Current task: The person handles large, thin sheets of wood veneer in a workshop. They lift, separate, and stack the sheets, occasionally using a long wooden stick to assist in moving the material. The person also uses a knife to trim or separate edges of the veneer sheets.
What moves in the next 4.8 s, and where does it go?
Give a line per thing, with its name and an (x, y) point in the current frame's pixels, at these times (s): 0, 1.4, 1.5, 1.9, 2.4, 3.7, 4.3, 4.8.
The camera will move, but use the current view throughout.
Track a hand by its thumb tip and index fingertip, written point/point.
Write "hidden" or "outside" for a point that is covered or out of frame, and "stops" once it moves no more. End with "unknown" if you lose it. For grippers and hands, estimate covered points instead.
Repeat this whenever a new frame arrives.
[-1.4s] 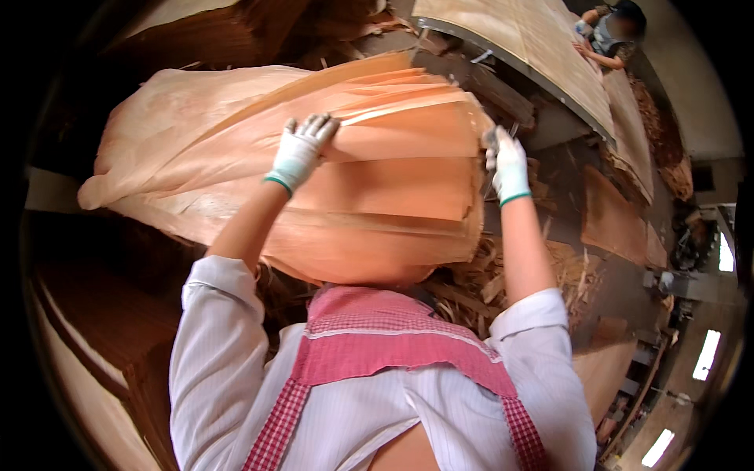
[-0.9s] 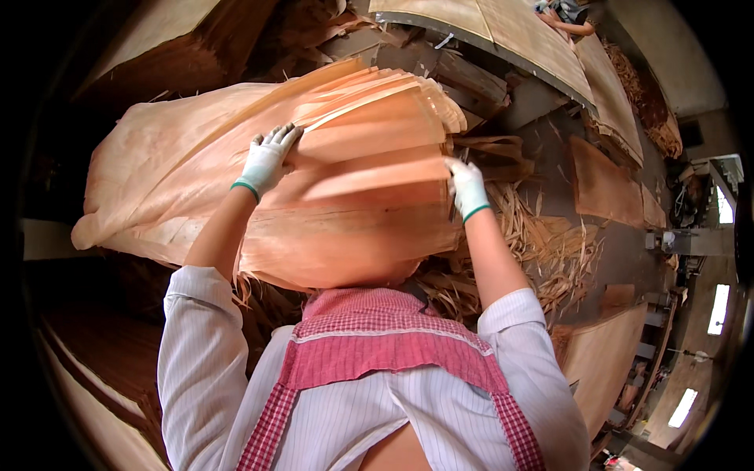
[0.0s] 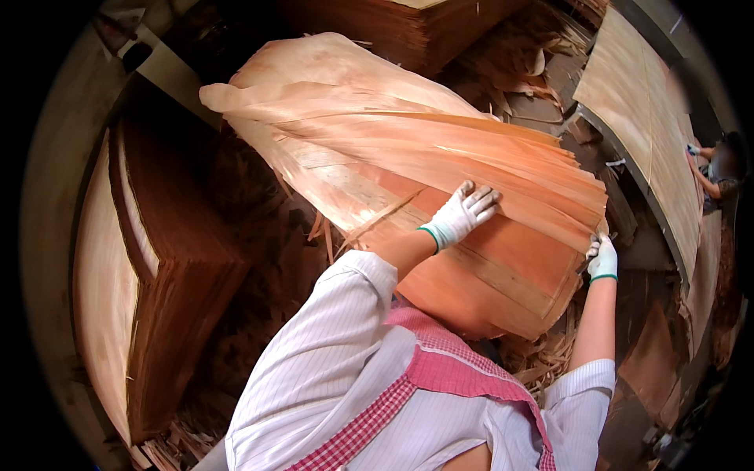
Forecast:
bundle of veneer sheets: (401, 130) (382, 116) (411, 125) (453, 140) (467, 151) (468, 183) (475, 166) (393, 100)
small dark knife: hidden hidden hidden hidden (552, 308) (589, 292) (655, 222) hidden
left hand: (477, 217)/(498, 204) (504, 175)/(504, 173) (494, 176)/(502, 170) (481, 184)/(508, 168) (473, 200)/(488, 195) (416, 247)/(415, 238) (382, 161)/(404, 166) (414, 113)/(419, 118)
right hand: (601, 229)/(597, 230) (551, 299)/(552, 301) (549, 299)/(551, 302) (563, 311)/(554, 313) (580, 291)/(570, 288) (580, 284)/(573, 281) (637, 213)/(628, 207) (634, 253)/(627, 244)

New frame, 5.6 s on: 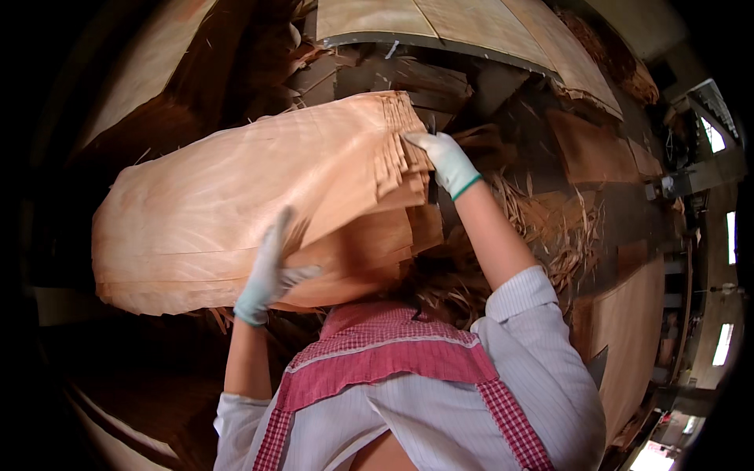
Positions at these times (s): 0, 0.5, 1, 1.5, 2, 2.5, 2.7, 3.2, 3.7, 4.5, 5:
bundle of veneer sheets: (265, 200) (245, 202) (249, 205) (247, 197) (242, 189) (211, 192) (204, 199) (216, 193) (217, 191) (213, 206) (230, 204)
small dark knife: hidden (407, 220) (396, 208) (383, 193) (404, 210) (382, 184) (420, 192) (397, 198) (380, 183) (436, 186) (466, 192)
left hand: (289, 245)/(267, 210) (306, 221)/(303, 214) (304, 238)/(307, 211) (299, 246)/(282, 217) (271, 204)/(270, 196) (225, 217)/(227, 209) (182, 247)/(178, 231) (185, 237)/(187, 227) (180, 240)/(184, 238) (225, 268)/(213, 245) (212, 267)/(214, 260)
right hand: (409, 134)/(402, 139) (397, 223)/(401, 223) (386, 183)/(383, 184) (372, 146)/(363, 147) (406, 156)/(392, 173) (370, 157)/(368, 162) (412, 190)/(415, 193) (382, 203)/(393, 203) (364, 191)/(382, 193) (424, 190)/(431, 185) (451, 192)/(446, 210)

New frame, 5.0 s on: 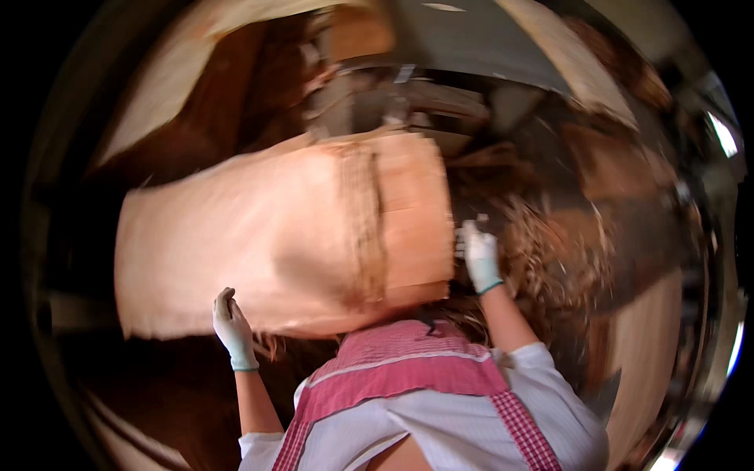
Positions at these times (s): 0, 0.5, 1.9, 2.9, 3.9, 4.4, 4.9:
long wooden stick: hidden outside (640, 345) (657, 295) (683, 317) (667, 313) (656, 316)
left hand: (233, 302)/(234, 295) (352, 183)/(347, 166) (614, 255)/(612, 249) (617, 125)/(615, 122) (663, 280)/(659, 280) (650, 288)/(648, 285) (637, 280)/(636, 279)
right hand: (466, 224)/(461, 242) (542, 399)/(542, 398) (616, 348)/(613, 345) (635, 269)/(632, 269) (639, 303)/(634, 302) (624, 295)/(620, 297) (604, 311)/(600, 309)

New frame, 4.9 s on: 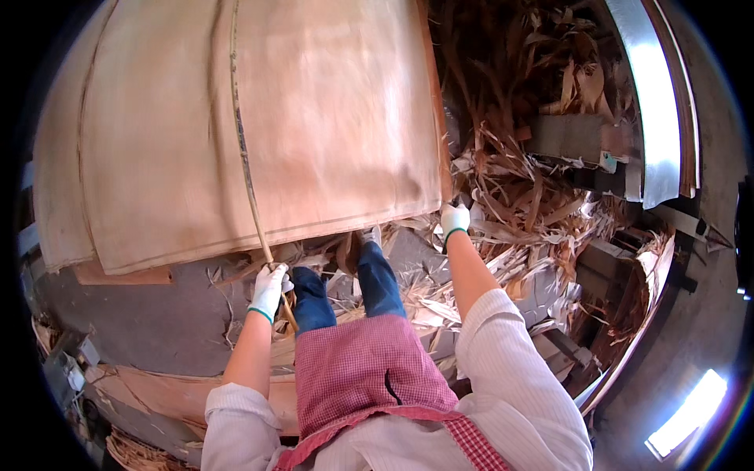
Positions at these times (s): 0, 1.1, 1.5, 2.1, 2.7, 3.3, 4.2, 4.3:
small dark knife: hidden (448, 189) (420, 206) (227, 239) (269, 187) (689, 253) (716, 226) (715, 222)
long wooden stick: (243, 147) (254, 146) (248, 118) hidden hidden hidden hidden hidden
large wide veneer sheet: (265, 124) (268, 129) (231, 79) (198, 57) (63, 112) hidden (708, 95) (708, 96)
left hand: (285, 264)/(285, 267) (294, 263)/(296, 265) (285, 269)/(285, 277) (321, 269)/(324, 273) (252, 286)/(299, 324) (250, 348)/(243, 334) (528, 129)/(511, 123) (547, 126)/(530, 118)
right hand: (442, 204)/(447, 207) (450, 194)/(456, 191) (409, 210)/(414, 200) (230, 243)/(235, 240) (247, 200)/(265, 187) (674, 248)/(659, 244) (712, 222)/(710, 228) (711, 220)/(709, 226)

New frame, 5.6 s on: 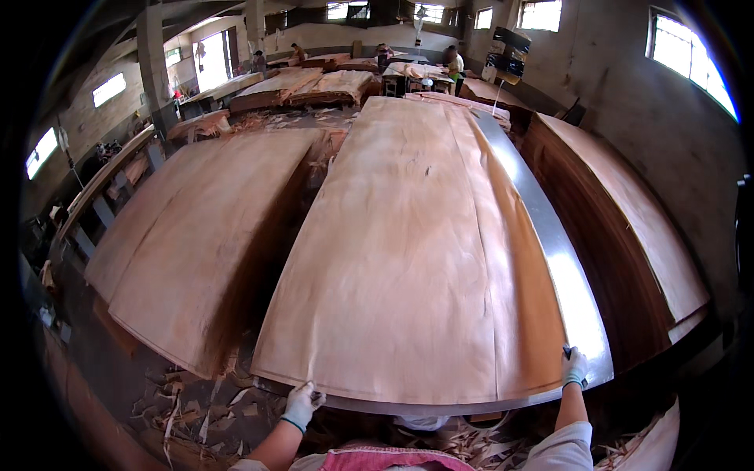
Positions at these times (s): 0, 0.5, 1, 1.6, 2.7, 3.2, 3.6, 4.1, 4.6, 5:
small dark knife: (567, 352) (574, 392) (616, 402) hidden hidden hidden hidden outside outside outside
long wooden stick: hidden (548, 273) (584, 269) (450, 291) (468, 289) stops
large wide veneer sheet: (406, 235) (411, 243) (444, 248) (460, 261) stops
narrow veneer strip: hidden hidden hidden hidden outside outside outside outside outside (319, 464)
left hand: (310, 385)/(313, 386) (379, 396)/(355, 378) (381, 393)/(356, 374) (431, 404)/(427, 395) outside outside outside outside (236, 447)/(239, 438) outside
right hand: (565, 358)/(573, 358) (572, 400)/(579, 403) (614, 407)/(619, 410) (464, 421)/(459, 414) unknown

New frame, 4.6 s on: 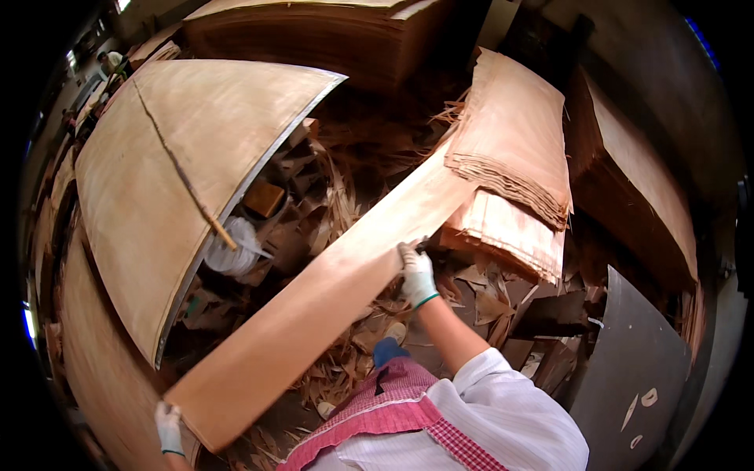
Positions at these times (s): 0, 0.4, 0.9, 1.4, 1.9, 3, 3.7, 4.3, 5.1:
small dark knife: (418, 247) (180, 385) (145, 416) (175, 307) (122, 279) hidden (116, 103) (124, 174) (126, 159)
narrow veneer strip: (342, 280) (147, 329) (79, 349) (149, 328) (107, 301) (59, 181) (91, 111) (116, 140) (116, 153)
left hand: (176, 406)/(173, 399) (195, 434)/(205, 418) (92, 404)/(89, 397) (144, 365)/(141, 354) (112, 347)/(112, 344) (80, 243)/(81, 242) (73, 127)/(74, 122) (105, 143)/(109, 138) (117, 147)/(119, 141)
right hand: (405, 241)/(404, 244) (162, 386)/(164, 376) (145, 419)/(150, 414) (169, 288)/(174, 289) (113, 258)/(116, 260) (50, 132)/(50, 128) (117, 86)/(119, 86) (128, 160)/(129, 163) (124, 160)/(126, 163)

